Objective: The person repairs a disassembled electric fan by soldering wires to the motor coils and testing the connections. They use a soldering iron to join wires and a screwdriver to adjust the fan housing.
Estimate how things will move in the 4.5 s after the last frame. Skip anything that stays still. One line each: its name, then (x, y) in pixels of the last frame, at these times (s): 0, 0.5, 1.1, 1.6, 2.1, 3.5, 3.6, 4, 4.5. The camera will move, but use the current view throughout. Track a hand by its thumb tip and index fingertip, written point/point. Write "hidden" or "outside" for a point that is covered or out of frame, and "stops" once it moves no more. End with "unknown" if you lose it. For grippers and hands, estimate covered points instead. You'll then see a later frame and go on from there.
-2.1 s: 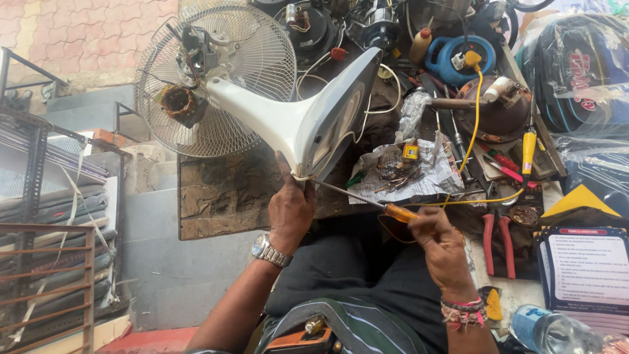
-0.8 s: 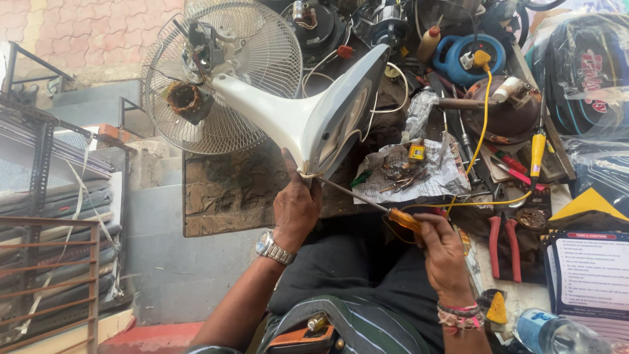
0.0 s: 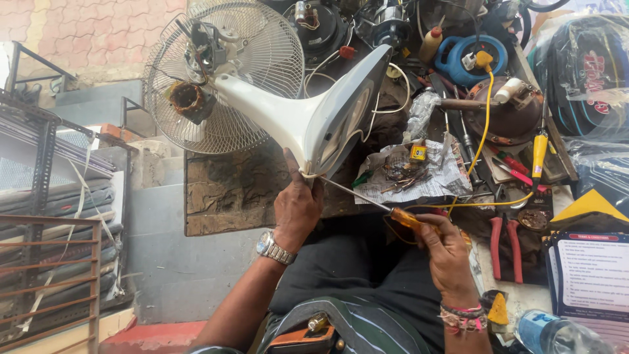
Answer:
orange-handled screwdriver: (385, 208) (389, 209) (390, 202) (389, 202) (387, 200) (391, 192) (392, 194) (391, 196) (389, 199)
right hand: (426, 227)/(417, 218) (424, 228)/(427, 217) (425, 224)/(428, 215) (424, 225)/(427, 216) (441, 211)/(417, 212) (440, 212)/(434, 201) (442, 217)/(437, 201) (442, 217)/(438, 201) (426, 219)/(428, 208)

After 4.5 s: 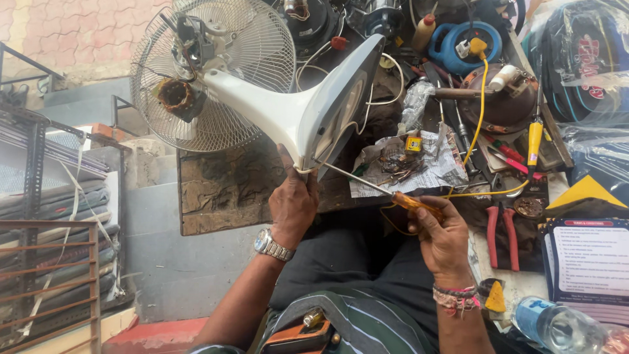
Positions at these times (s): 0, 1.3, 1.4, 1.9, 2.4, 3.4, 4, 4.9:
orange-handled screwdriver: (386, 193) (315, 197) stops
right hand: (424, 212)/(425, 201) (324, 168)/(323, 164) (315, 163)/(315, 158) (312, 163)/(313, 154) (312, 161)/(314, 154) (312, 160)/(316, 153) (316, 175)/(317, 171) (311, 174)/(315, 170)

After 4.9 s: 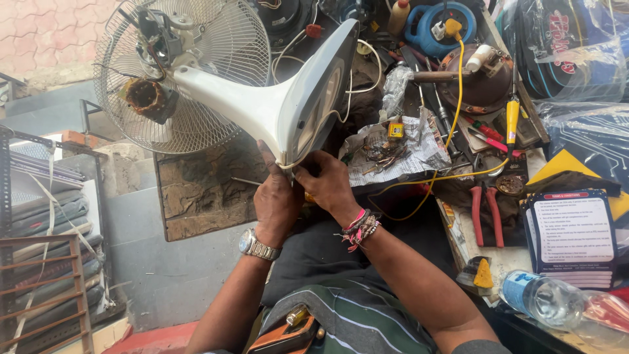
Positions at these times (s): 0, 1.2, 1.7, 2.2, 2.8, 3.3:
grey plastic fan base cover: (324, 93) (324, 93) (323, 96) (324, 95) (367, 98) (372, 102)
left hand: (296, 176)/(253, 147) (298, 186)/(253, 144) (285, 165)/(276, 130) (284, 165)/(279, 115) (287, 157)/(274, 120) (247, 127)/(263, 118)
right hand: (296, 168)/(300, 164) (305, 169)/(307, 163) (284, 180)/(296, 177) (285, 180)/(296, 180) (369, 169)/(371, 165) (373, 174)/(385, 166)

